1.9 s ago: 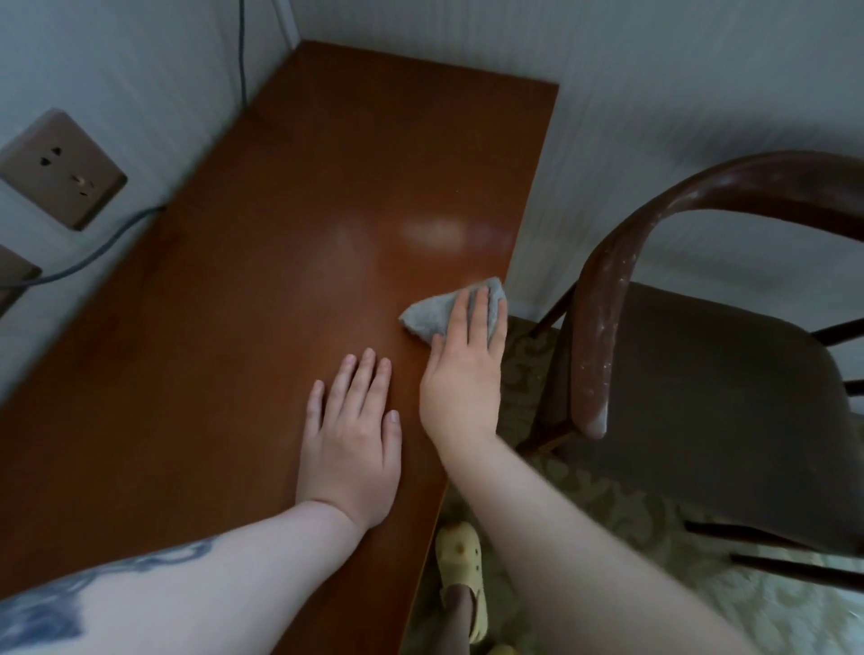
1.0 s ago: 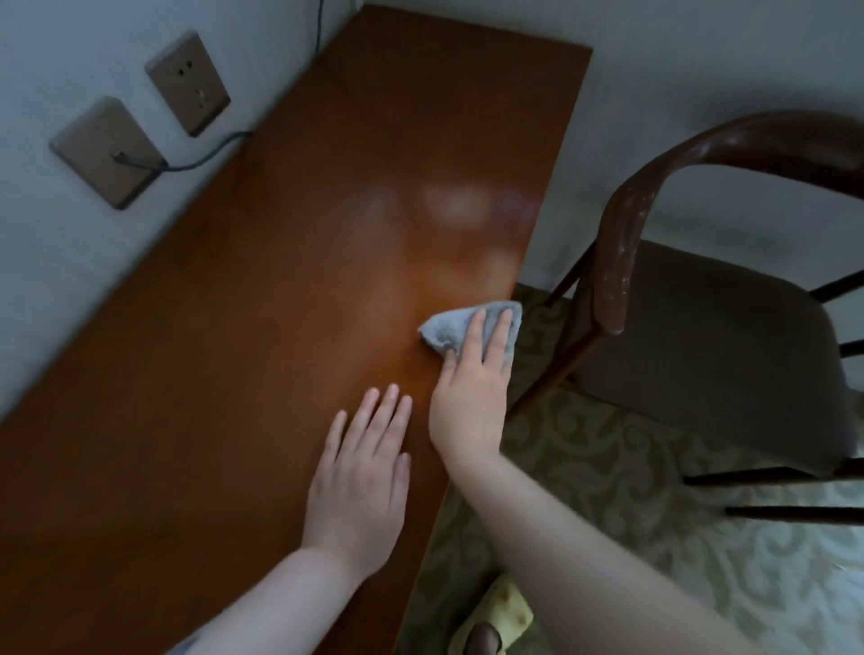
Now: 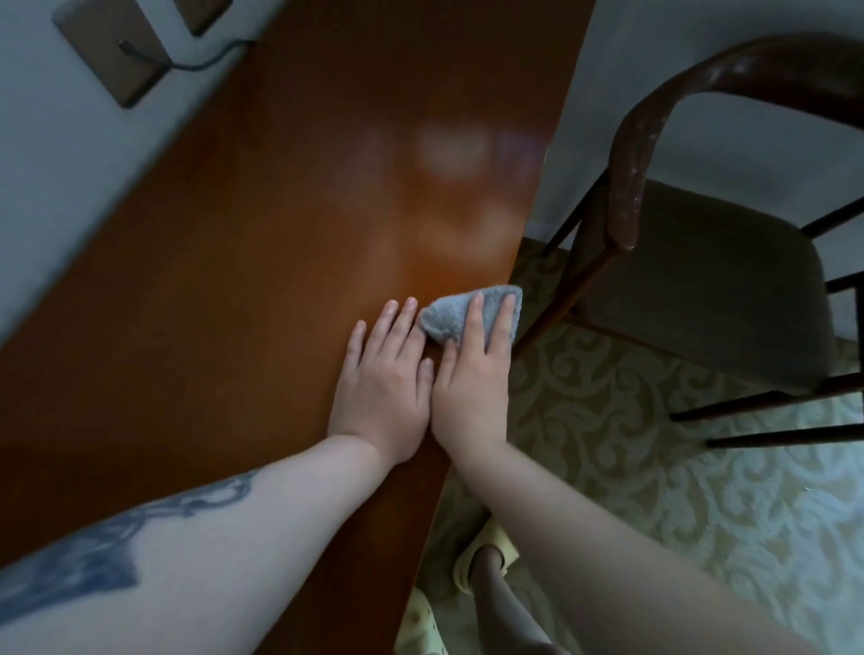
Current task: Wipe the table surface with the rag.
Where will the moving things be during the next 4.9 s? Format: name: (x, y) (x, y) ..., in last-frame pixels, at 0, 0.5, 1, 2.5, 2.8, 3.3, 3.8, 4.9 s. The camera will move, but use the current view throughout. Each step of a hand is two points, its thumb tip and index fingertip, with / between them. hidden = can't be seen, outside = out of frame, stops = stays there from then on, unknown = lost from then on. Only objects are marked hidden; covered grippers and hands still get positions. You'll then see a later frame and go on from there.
gray rag: (473, 315) (436, 415) (443, 403) (368, 585) outside outside outside outside
left hand: (429, 353)/(425, 309) (356, 518)/(373, 455) (352, 534)/(365, 472) outside/(288, 648) outside/(290, 650) outside/(291, 652) outside outside
right hand: (451, 334)/(481, 295) (411, 443)/(442, 388) (420, 424)/(458, 377) (336, 617)/(374, 547) outside/(352, 623) outside/(352, 617) outside outside

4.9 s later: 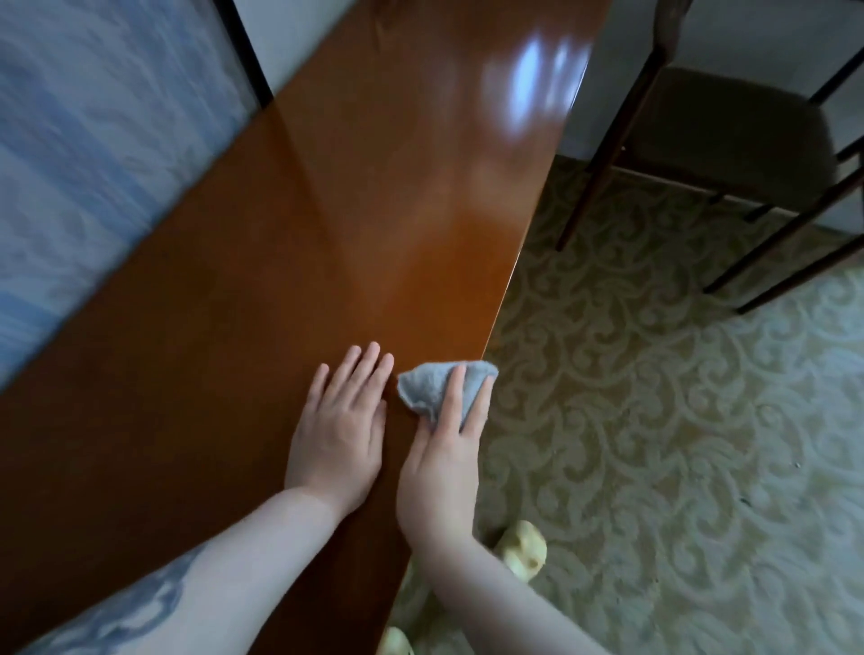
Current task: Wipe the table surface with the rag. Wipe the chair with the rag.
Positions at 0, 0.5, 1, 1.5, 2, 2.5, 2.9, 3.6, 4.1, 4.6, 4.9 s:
gray rag: (445, 386) (421, 443) (376, 555) (217, 639) outside outside outside outside outside outside hidden
left hand: (378, 396)/(385, 357) (339, 478)/(354, 424) (233, 584)/(241, 520) outside/(82, 616) outside/(59, 638) outside outside outside outside outside unknown
right hand: (427, 409)/(461, 356) (401, 468)/(437, 414) (343, 608)/(337, 532) outside/(160, 626) outside outside outside outside outside outside unknown

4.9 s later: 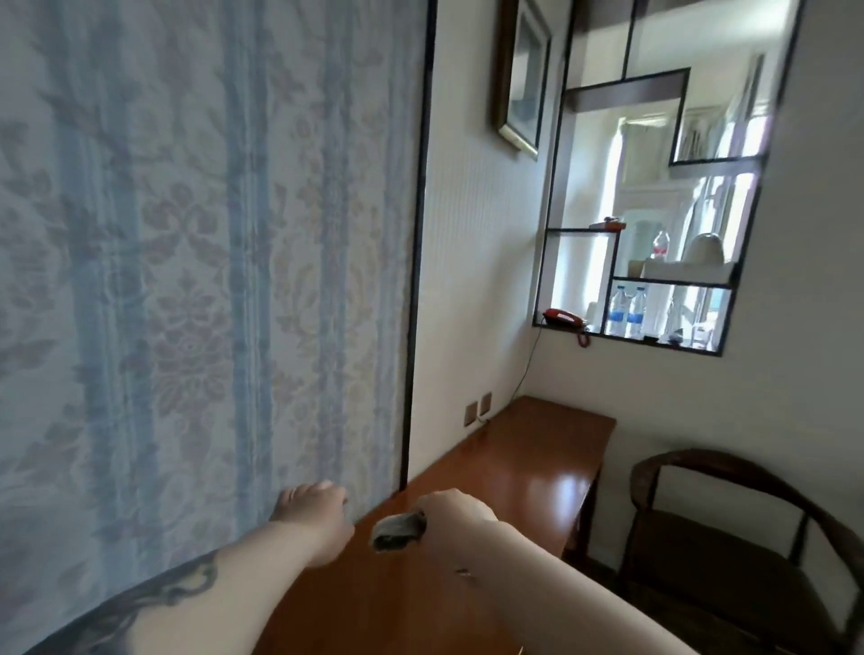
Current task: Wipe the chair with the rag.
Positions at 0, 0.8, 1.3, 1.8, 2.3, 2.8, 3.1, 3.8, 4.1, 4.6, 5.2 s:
gray rag: (402, 532) (586, 374) (783, 389) outside outside outside outside (763, 461) (735, 460) (720, 465) (683, 473)
left hand: (349, 512)/(350, 488) (506, 349)/(505, 359) (652, 367)/(653, 377) (827, 443)/(829, 452) outside (786, 472)/(781, 473) (779, 472)/(774, 475) (677, 445)/(676, 450) (660, 442)/(658, 445) (652, 448)/(648, 452) (631, 460)/(628, 465)
right hand: (431, 535)/(416, 527) (601, 380)/(595, 374) (799, 393)/(804, 386) outside outside outside outside (777, 462)/(768, 459) (748, 459)/(735, 455) (732, 464)/(718, 460) (692, 471)/(682, 470)

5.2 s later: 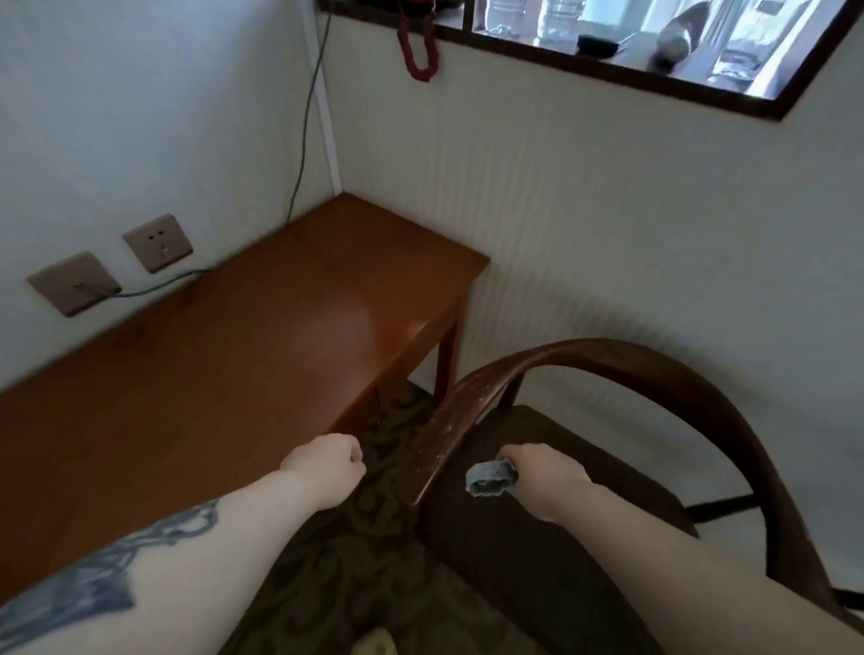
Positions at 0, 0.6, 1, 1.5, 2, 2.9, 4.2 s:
gray rag: (491, 478) (441, 470) (449, 451) (441, 464) (434, 455) (454, 431) (465, 410)
left hand: (361, 455)/(366, 455) (399, 464)/(386, 441) (390, 465)/(386, 451) (383, 466)/(384, 457) (392, 447)/(403, 446) (394, 452)/(407, 442) (442, 424)/(434, 423)
right hand: (512, 480)/(496, 465) (452, 500)/(436, 453) (462, 497)/(436, 448) (438, 495)/(415, 470) (441, 481)/(412, 457) (454, 474)/(433, 428) (461, 440)/(447, 410)

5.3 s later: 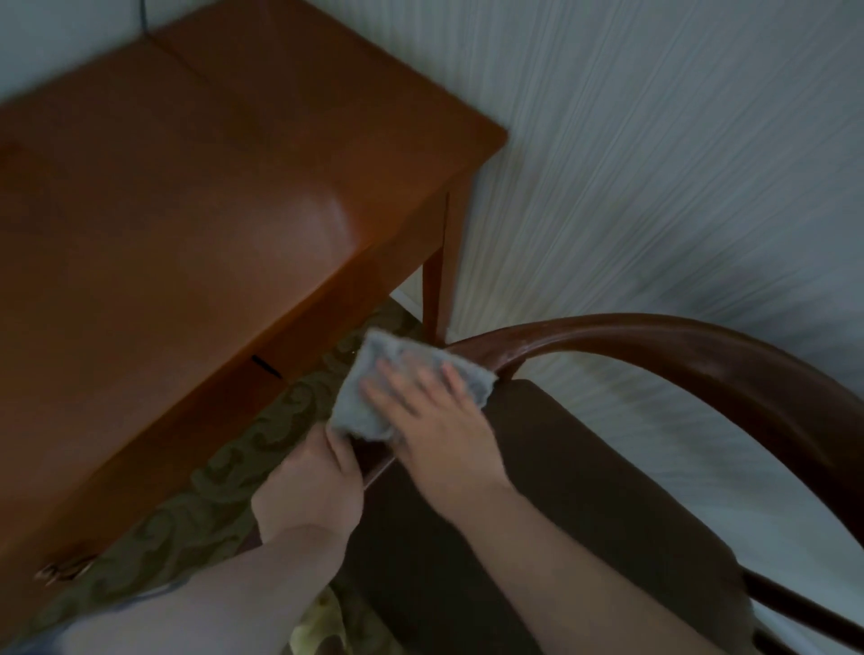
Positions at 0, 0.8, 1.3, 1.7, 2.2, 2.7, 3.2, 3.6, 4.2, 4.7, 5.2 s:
gray rag: (409, 386) (467, 367) (474, 371) (468, 367) (496, 341) (525, 340) (469, 356) (549, 339) (671, 330) (574, 329) (582, 323)
left hand: (333, 420)/(338, 437) (368, 402)/(377, 418) (426, 381)/(424, 379) (434, 399)/(420, 385) (422, 360)/(419, 375) (415, 355)/(420, 381) (424, 379)/(413, 371) (489, 334)/(486, 336) (503, 321)/(493, 358) (494, 334)/(481, 353) (504, 331)/(494, 349)
right hand: (392, 427)/(366, 365) (440, 419)/(429, 351) (443, 415)/(454, 350) (442, 408)/(436, 351) (459, 350)/(456, 328) (485, 371)/(493, 321) (436, 380)/(430, 332) (498, 342)/(494, 317) (614, 352)/(634, 305) (526, 348)/(522, 311) (537, 316)/(540, 311)

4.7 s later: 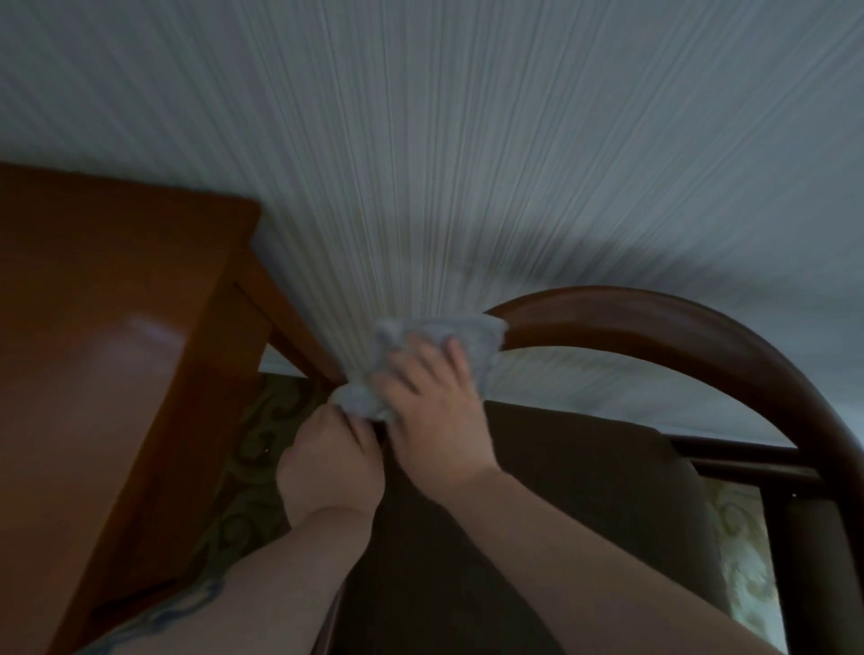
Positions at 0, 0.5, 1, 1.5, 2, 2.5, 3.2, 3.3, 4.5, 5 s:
gray rag: (424, 359) (428, 349) (542, 290) (539, 299) (559, 289) (545, 285) (581, 300) (520, 310) (576, 289) (718, 321)
left hand: (354, 410)/(356, 428) (360, 403)/(365, 419) (400, 350)/(396, 369) (400, 353)/(400, 385) (398, 351)/(401, 387) (479, 321)/(469, 331) (487, 316)/(491, 302) (473, 326)/(476, 317) (467, 307)/(469, 324) (585, 280)/(584, 282)
right hand: (391, 407)/(368, 369) (382, 371)/(387, 357) (495, 312)/(494, 289) (492, 331)/(490, 298) (505, 288)/(516, 296) (496, 294)/(481, 283) (553, 324)/(565, 306) (493, 344)/(502, 322) (536, 288)/(540, 259) (686, 288)/(679, 292)

